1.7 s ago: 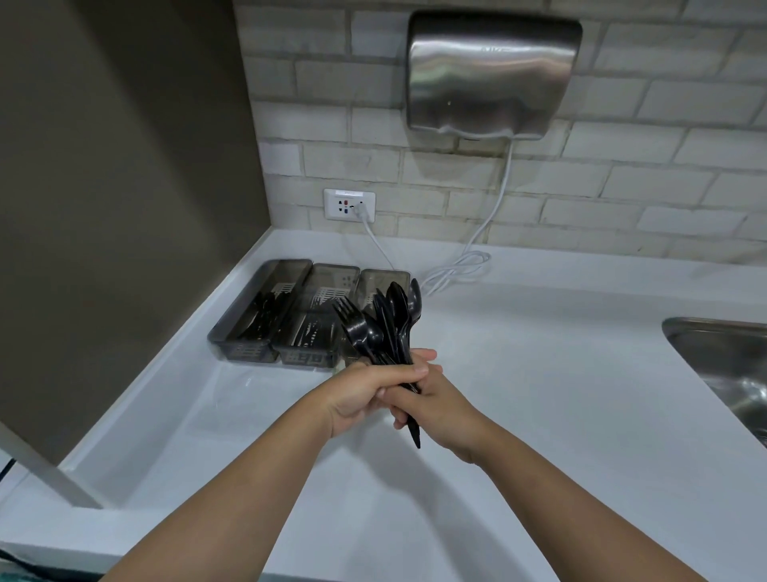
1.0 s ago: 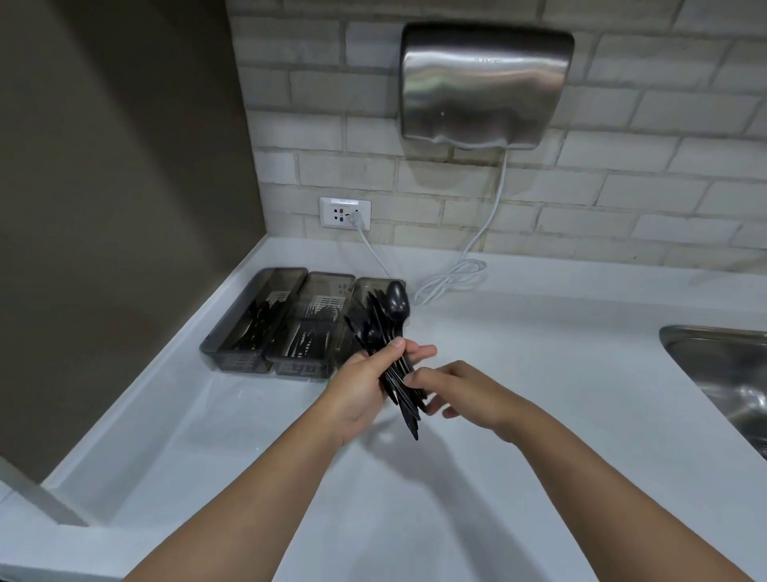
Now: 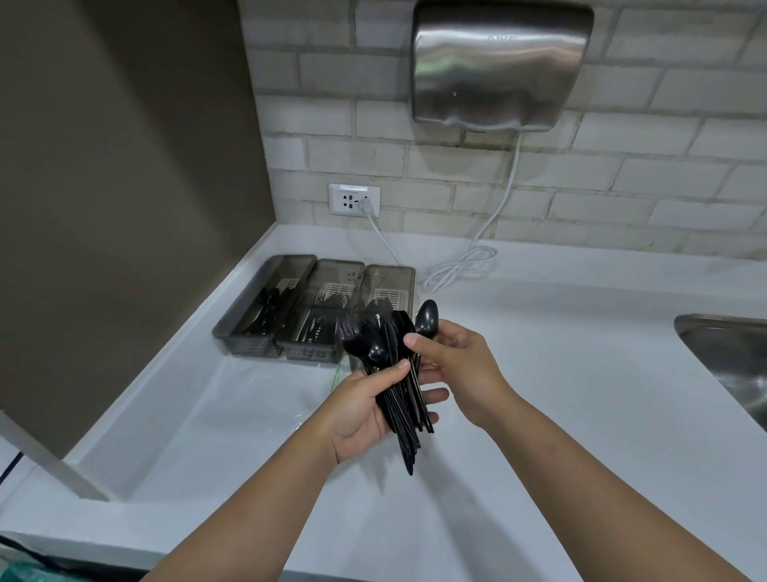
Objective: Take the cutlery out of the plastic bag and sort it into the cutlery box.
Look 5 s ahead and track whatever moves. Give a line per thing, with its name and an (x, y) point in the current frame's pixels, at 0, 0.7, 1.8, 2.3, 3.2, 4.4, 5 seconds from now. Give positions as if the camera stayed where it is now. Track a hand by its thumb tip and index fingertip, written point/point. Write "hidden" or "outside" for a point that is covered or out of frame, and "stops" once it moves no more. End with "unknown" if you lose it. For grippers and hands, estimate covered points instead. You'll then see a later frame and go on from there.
bunch of black plastic spoons: (417, 362) (411, 374) (419, 351) (407, 343) (394, 350) (380, 367) (333, 290)
bunch of black plastic forks: (386, 382) (379, 391) (367, 373) (371, 369) (359, 368) (321, 366) (236, 287)
bunch of black plastic knives: (403, 378) (392, 389) (373, 369) (377, 366) (369, 365) (328, 362) (241, 287)
left hand: (413, 366)/(434, 363) (404, 377)/(417, 369) (382, 361)/(391, 360) (394, 363)/(396, 367) (380, 353)/(389, 345) (341, 346)/(347, 361) (264, 288)/(251, 294)
right hand: (405, 339)/(404, 340) (403, 352)/(399, 359) (401, 332)/(403, 332) (369, 336)/(385, 341) (385, 326)/(386, 340) (373, 329)/(389, 359) (339, 301)/(332, 298)

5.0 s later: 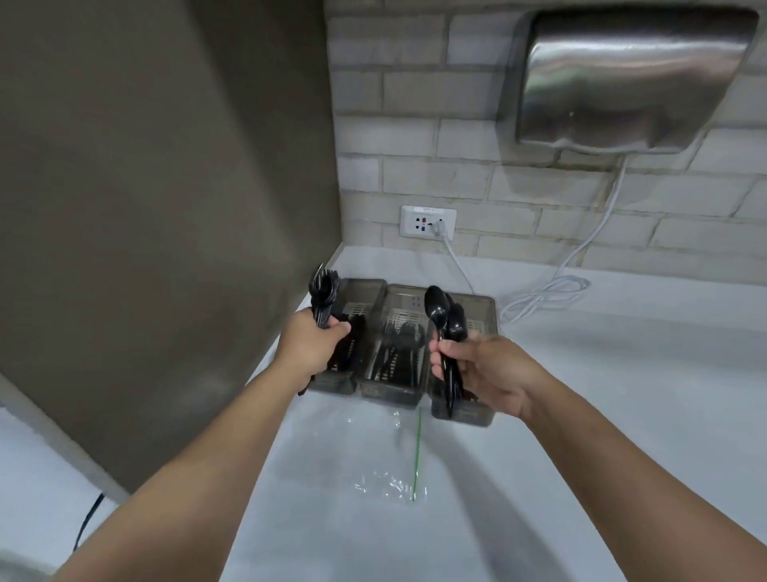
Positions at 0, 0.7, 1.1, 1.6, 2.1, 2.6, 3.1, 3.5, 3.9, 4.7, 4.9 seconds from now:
bunch of black plastic spoons: (448, 346) (427, 311) (391, 308) (342, 330) (345, 336) stops
bunch of black plastic forks: (319, 322) (354, 312) (337, 280) (320, 278) (337, 304) (401, 338) (421, 364) (424, 356) (438, 354) (467, 329) (479, 330)
bunch of black plastic knives: (324, 322) (357, 316) (341, 285) (324, 283) (343, 307) (408, 335) (433, 365) (446, 353) (463, 351) (529, 345) (537, 347)
smoky transparent cutlery box lid: (350, 317) (349, 313) (343, 287) (335, 285) (345, 311) (341, 324) stops
left hand: (346, 323)/(334, 330) (375, 333)/(355, 326) (339, 293)/(337, 297) (335, 289)/(323, 295) (363, 301)/(359, 309) (416, 331)/(421, 336) (435, 350)/(460, 360) (443, 351)/(457, 370) (457, 345)/(474, 360) (477, 337)/(486, 346) (506, 344)/(486, 350)
right hand: (437, 347)/(429, 343) (416, 319)/(413, 318) (383, 309)/(391, 308) (353, 299)/(353, 305) (398, 298)/(385, 299) (410, 306)/(405, 314) (435, 328)/(431, 338) (455, 321)/(449, 335) (461, 335)/(456, 342) (531, 329)/(525, 331) (540, 330)/(534, 333)

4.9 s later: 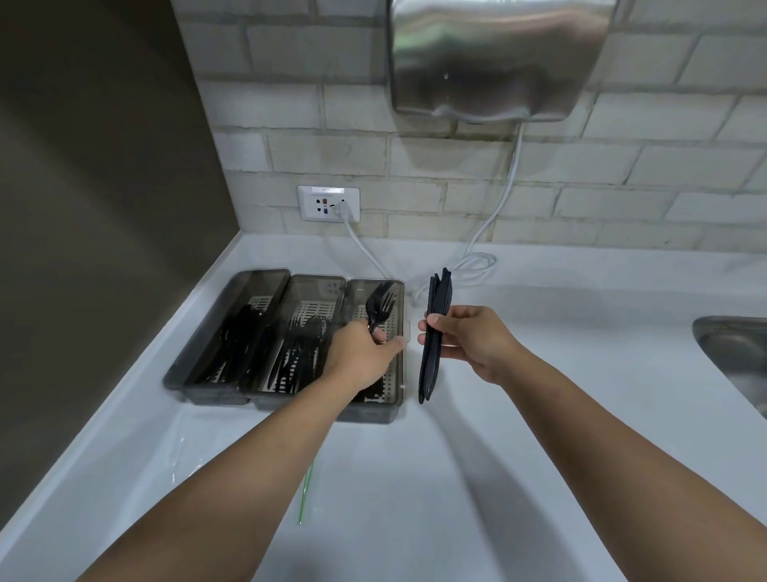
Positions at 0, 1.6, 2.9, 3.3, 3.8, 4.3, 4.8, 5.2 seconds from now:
bunch of black plastic forks: (373, 323) (349, 297) (323, 328) (341, 299) (347, 301) (338, 311) (315, 316) (299, 338)
bunch of black plastic knives: (434, 335) (362, 364) stops
smoky transparent cutlery box lid: (297, 334) (297, 334) (297, 334) (297, 334) (299, 331) (296, 329) (274, 290) (276, 288)
smoky transparent cutlery box lid: (369, 341) (378, 314) (375, 340) stops
left hand: (401, 335)/(381, 344) (391, 310)/(370, 312) (348, 343)/(350, 352) (343, 321)/(343, 320) (338, 338)/(319, 319) (330, 328)/(317, 325) (274, 289)/(275, 284) (275, 289)/(278, 282)
right hand: (431, 319)/(424, 322) (404, 309)/(402, 308) (319, 312)/(333, 333) (340, 279)/(343, 292) (349, 287)/(346, 290) (342, 298)/(340, 304) (309, 302)/(311, 310) (289, 300)/(318, 308)

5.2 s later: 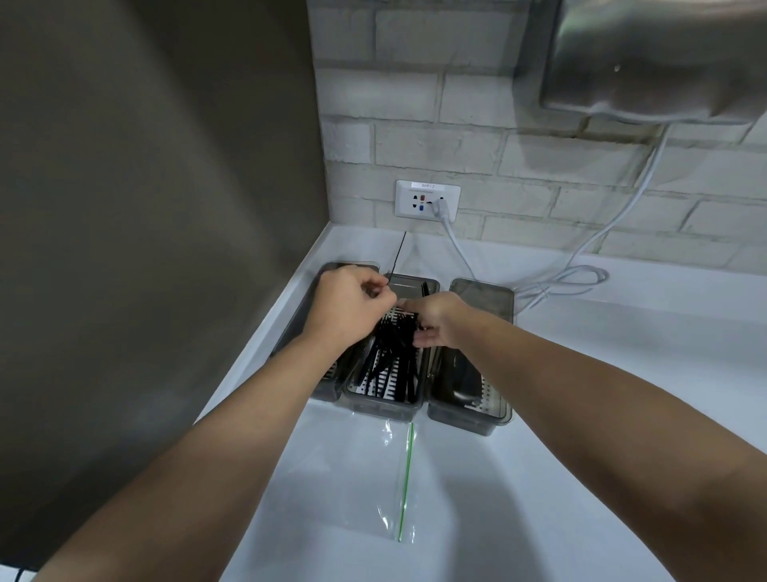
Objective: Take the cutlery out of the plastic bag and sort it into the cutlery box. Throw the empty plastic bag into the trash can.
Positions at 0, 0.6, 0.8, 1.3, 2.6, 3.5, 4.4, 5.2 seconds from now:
bunch of black plastic forks: (405, 342) (406, 368) stops
clear zip bag with green seal: (348, 474) (348, 474) (348, 474) (348, 474) (347, 476) (458, 558) (462, 559) (481, 543)
smoky transparent cutlery box lid: (386, 288) (406, 306) (407, 316) (399, 337) stops
left hand: (387, 289)/(389, 282) (424, 313)/(422, 307) (432, 325)/(425, 324) (417, 354)/(404, 337) (383, 516)/(371, 456) (465, 577)/(469, 500) outside/(433, 448) (437, 535)/(461, 524)
right hand: (392, 300)/(414, 310) (450, 314)/(438, 305) (460, 320)/(444, 309) (437, 341)/(432, 331) (423, 512)/(391, 468) (498, 565)/(469, 485) (479, 545)/(486, 455) (532, 543)/(510, 518)

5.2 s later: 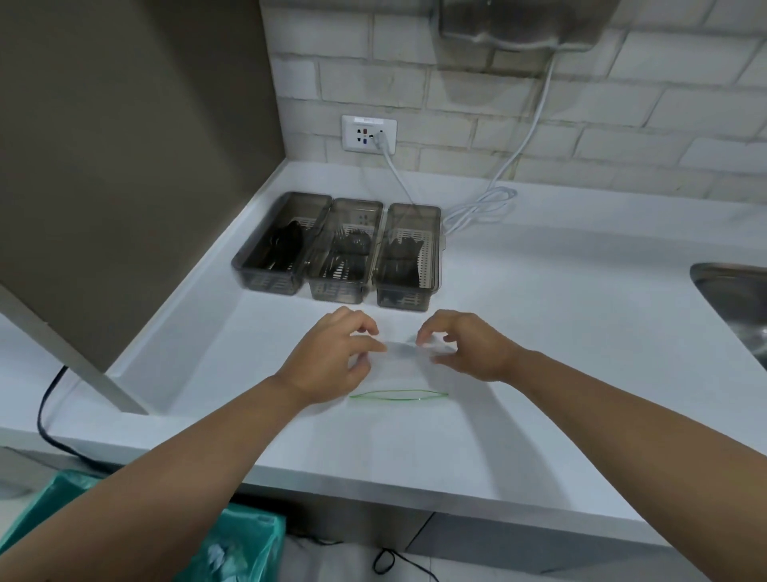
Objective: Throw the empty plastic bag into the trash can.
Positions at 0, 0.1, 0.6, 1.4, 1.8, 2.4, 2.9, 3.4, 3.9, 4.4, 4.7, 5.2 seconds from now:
clear zip bag with green seal: (401, 370) (403, 378) (403, 390) (399, 374) (394, 341) (403, 368) (403, 362) (395, 356) (366, 381) (277, 398) (152, 462) outside
left hand: (365, 353)/(382, 348) (370, 376)/(383, 365) (390, 389)/(380, 393) (382, 345)/(378, 356) (366, 321)/(371, 331) (382, 339)/(385, 339) (382, 331)/(385, 329) (366, 336)/(372, 331) (331, 365)/(334, 359) (232, 411)/(240, 411) (93, 517)/(103, 522) outside
right hand: (434, 360)/(419, 345) (435, 382)/(420, 354) (421, 383)/(424, 381) (424, 369)/(418, 337) (414, 323)/(427, 316) (399, 335)/(400, 295) (410, 329)/(410, 332) (406, 325)/(405, 327) (364, 341)/(363, 345) (299, 399)/(296, 374) (176, 471)/(192, 439) outside/(123, 570)

